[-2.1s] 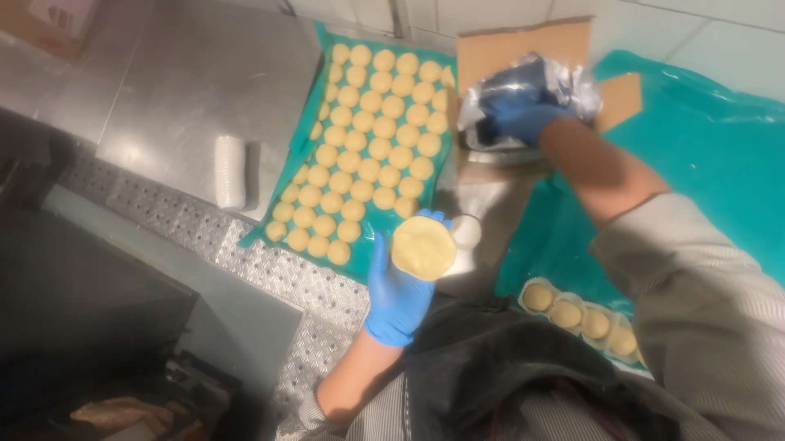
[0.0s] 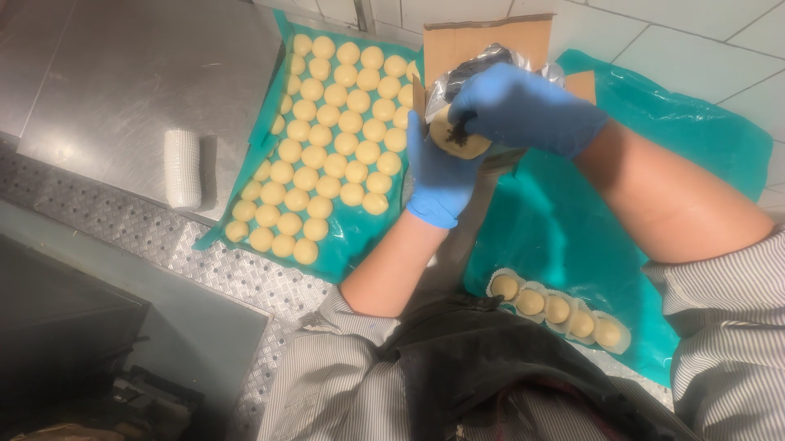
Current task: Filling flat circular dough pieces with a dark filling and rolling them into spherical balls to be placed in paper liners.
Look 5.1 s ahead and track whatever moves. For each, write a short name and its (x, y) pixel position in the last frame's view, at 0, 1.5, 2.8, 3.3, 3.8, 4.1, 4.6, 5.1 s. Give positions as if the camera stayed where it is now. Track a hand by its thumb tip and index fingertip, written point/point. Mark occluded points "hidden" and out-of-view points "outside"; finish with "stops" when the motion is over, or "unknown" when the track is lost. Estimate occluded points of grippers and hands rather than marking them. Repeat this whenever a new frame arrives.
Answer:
pale dough piece: (459, 132) (553, 223) (620, 298) (631, 299) (622, 304) (611, 306) stops
portion of dark filling: (460, 130) (553, 223) (622, 300) (631, 300) (622, 308) (610, 310) stops
left hand: (422, 116)/(450, 97) (503, 168)/(555, 187) (637, 280)/(635, 274) (658, 287)/(643, 262) (655, 296)/(668, 310) (641, 299)/(645, 301) (639, 287)/(645, 290) (644, 280)/(646, 290)
right hand: (476, 118)/(461, 114) (619, 218)/(572, 194) (652, 294)/(652, 287) (650, 295)/(653, 275) (628, 311)/(636, 302) (627, 306)/(633, 293) (632, 305)/(632, 294) (635, 306)/(634, 307)

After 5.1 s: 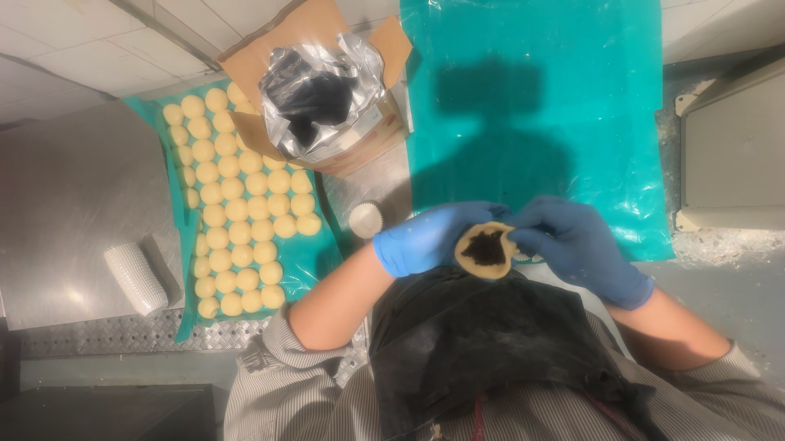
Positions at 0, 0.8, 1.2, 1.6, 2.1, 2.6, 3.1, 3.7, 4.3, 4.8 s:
pale dough piece: (486, 250) (492, 241) (488, 241) (487, 249) (493, 231) (499, 248) (497, 240) (490, 258) (497, 245) (501, 233)
portion of dark filling: (486, 249) (488, 248) (485, 245) (485, 255) (492, 229) (496, 251) (497, 236) (485, 255) (494, 238) (502, 224)
left hand: (496, 214)/(515, 217) (496, 226)/(505, 214) (490, 228)/(515, 224) (493, 252)/(502, 247) (486, 222)/(499, 199) (502, 239)/(522, 212) (495, 229)/(515, 201) (494, 244)/(513, 212) (496, 234)/(524, 215) (497, 231)/(521, 196)
right hand: (512, 237)/(511, 238) (510, 242)/(514, 217) (510, 230)/(515, 228) (506, 251)/(497, 221) (524, 217)/(525, 219) (509, 249)/(510, 222) (516, 232)/(524, 222) (507, 253)/(505, 236) (510, 259)/(520, 250) (517, 242)/(527, 231)

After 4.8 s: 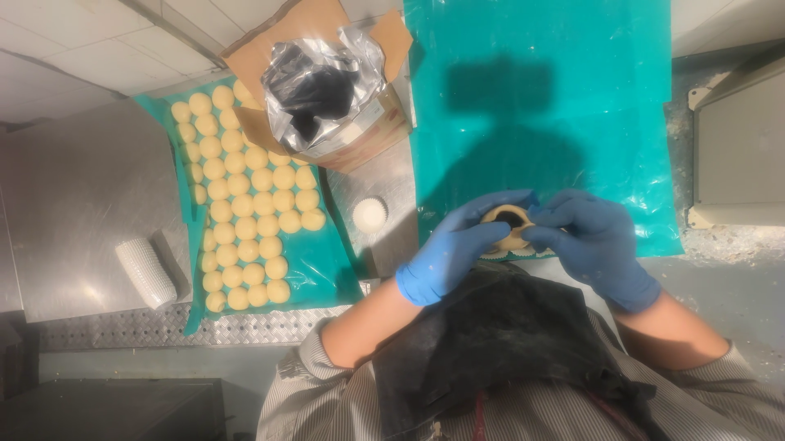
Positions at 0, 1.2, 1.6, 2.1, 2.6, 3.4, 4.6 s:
pale dough piece: (507, 229) (503, 230) (506, 242) (507, 226) (503, 239) (498, 265) (467, 225)
left hand: (502, 227)/(527, 191) (507, 222)/(533, 196) (511, 239)/(533, 213) (510, 226)/(528, 188) (493, 225)/(524, 199) (488, 184)/(520, 243) (473, 213)/(491, 209)
right hand: (523, 238)/(533, 227) (522, 238)/(525, 226) (517, 258)/(520, 238) (524, 233)/(532, 221) (511, 253)/(517, 238) (513, 275)/(504, 254) (579, 199)/(570, 189)

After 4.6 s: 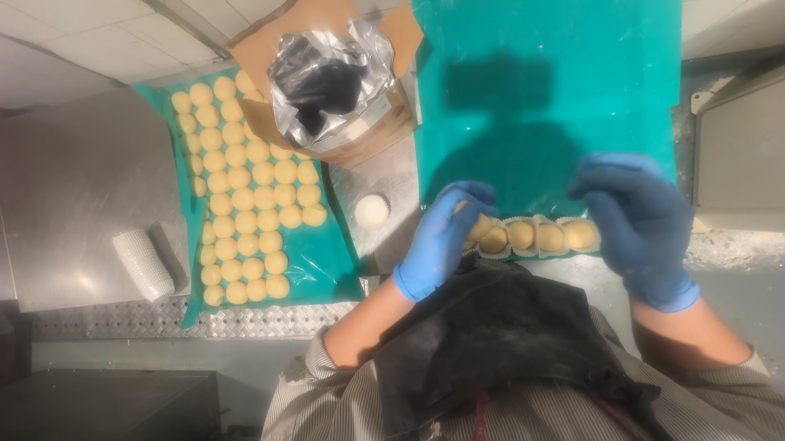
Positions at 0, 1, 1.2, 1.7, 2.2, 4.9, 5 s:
pale dough piece: (470, 223) (441, 250) (425, 257) (440, 258) (461, 256) hidden hidden
left hand: (477, 211)/(494, 207) (428, 234)/(432, 184) (359, 222)/(410, 175) (400, 204)/(459, 187) (466, 207)/(491, 216) (482, 244)/(527, 209) (438, 198)/(539, 137)
right hand: (584, 199)/(576, 188) (438, 274)/(442, 219) (427, 257)/(426, 233) (444, 255)/(457, 257) (451, 262)/(472, 263) (505, 294)/(500, 265) (516, 285)/(512, 258)

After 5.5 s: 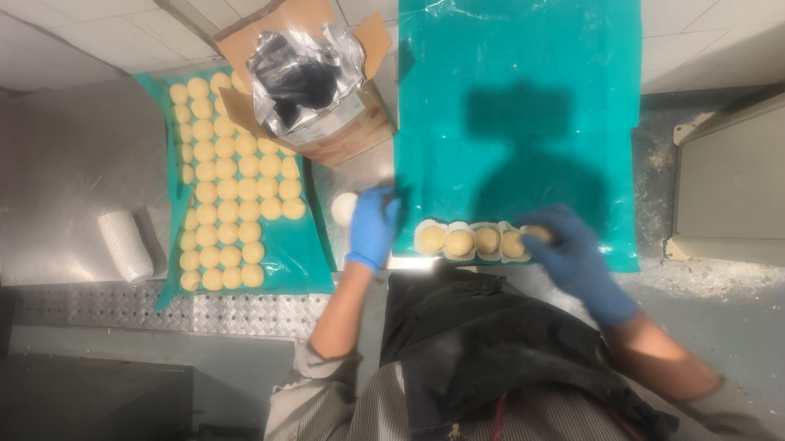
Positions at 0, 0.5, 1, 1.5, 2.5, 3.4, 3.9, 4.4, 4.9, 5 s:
pale dough piece: (536, 238) (592, 243) (541, 210) (600, 197) (598, 213) (556, 230) (556, 229) (556, 233) (550, 233) (549, 237)
white paper liner: (346, 208) (352, 203) (520, 186) (538, 206) (598, 212) (562, 226) (559, 226) (556, 229) (549, 229) (548, 233)
left hand: (404, 207)/(394, 191) (357, 209)/(353, 213) (496, 223)/(508, 206) (520, 189)/(536, 171) (522, 208)/(503, 191) (466, 253)/(463, 212) (454, 262)/(453, 228) (484, 268)/(479, 229) (500, 259)/(503, 225) (486, 244)/(488, 219)
right hand: (515, 240)/(517, 220) (582, 231)/(579, 220) (522, 204)/(527, 205) (586, 198)/(580, 172) (585, 203)/(606, 188) (516, 252)/(535, 220) (504, 263)/(522, 226) (502, 269)/(511, 234) (548, 240)/(549, 224) (549, 240)/(553, 224)

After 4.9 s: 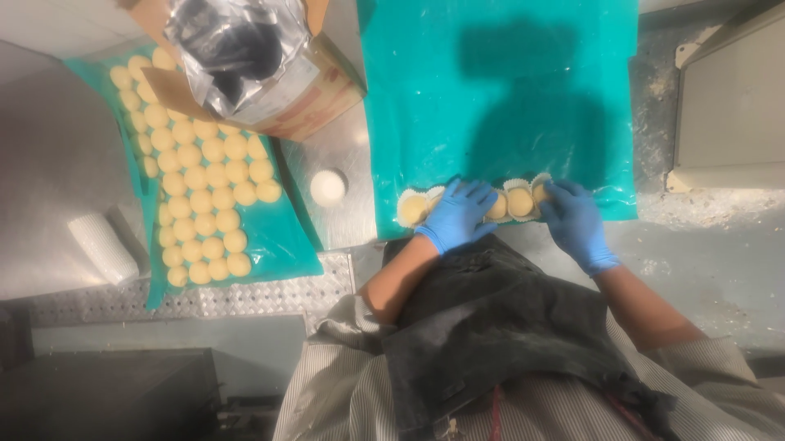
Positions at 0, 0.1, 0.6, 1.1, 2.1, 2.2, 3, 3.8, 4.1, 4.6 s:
pale dough piece: (546, 195) (545, 199) (531, 209) (531, 209) hidden hidden hidden hidden hidden hidden
pale dough piece: (269, 191) (269, 191) (269, 191) (273, 182) (496, 192) (504, 198) (525, 203) (537, 207) (534, 211) (534, 216)
white paper liner: (545, 191) (544, 196) (531, 207) (531, 207) hidden hidden hidden hidden hidden hidden
left hand: (495, 227)/(496, 191) (479, 214)/(480, 187) (269, 208)/(272, 203) (277, 180)/(274, 183) (482, 202)/(483, 174) (487, 204)/(494, 178) (506, 200)/(511, 187) (518, 209)/(518, 187) (521, 211)/(523, 200) (516, 212)/(518, 196)
right hand: (544, 203)/(544, 185) (545, 203)/(549, 185) (552, 200)/(547, 189) (522, 198)/(519, 183) (492, 191)/(503, 176) (496, 202)/(504, 173) (529, 196)/(534, 188) (528, 202)/(536, 201) (521, 214)/(527, 203) (526, 207)/(531, 203)

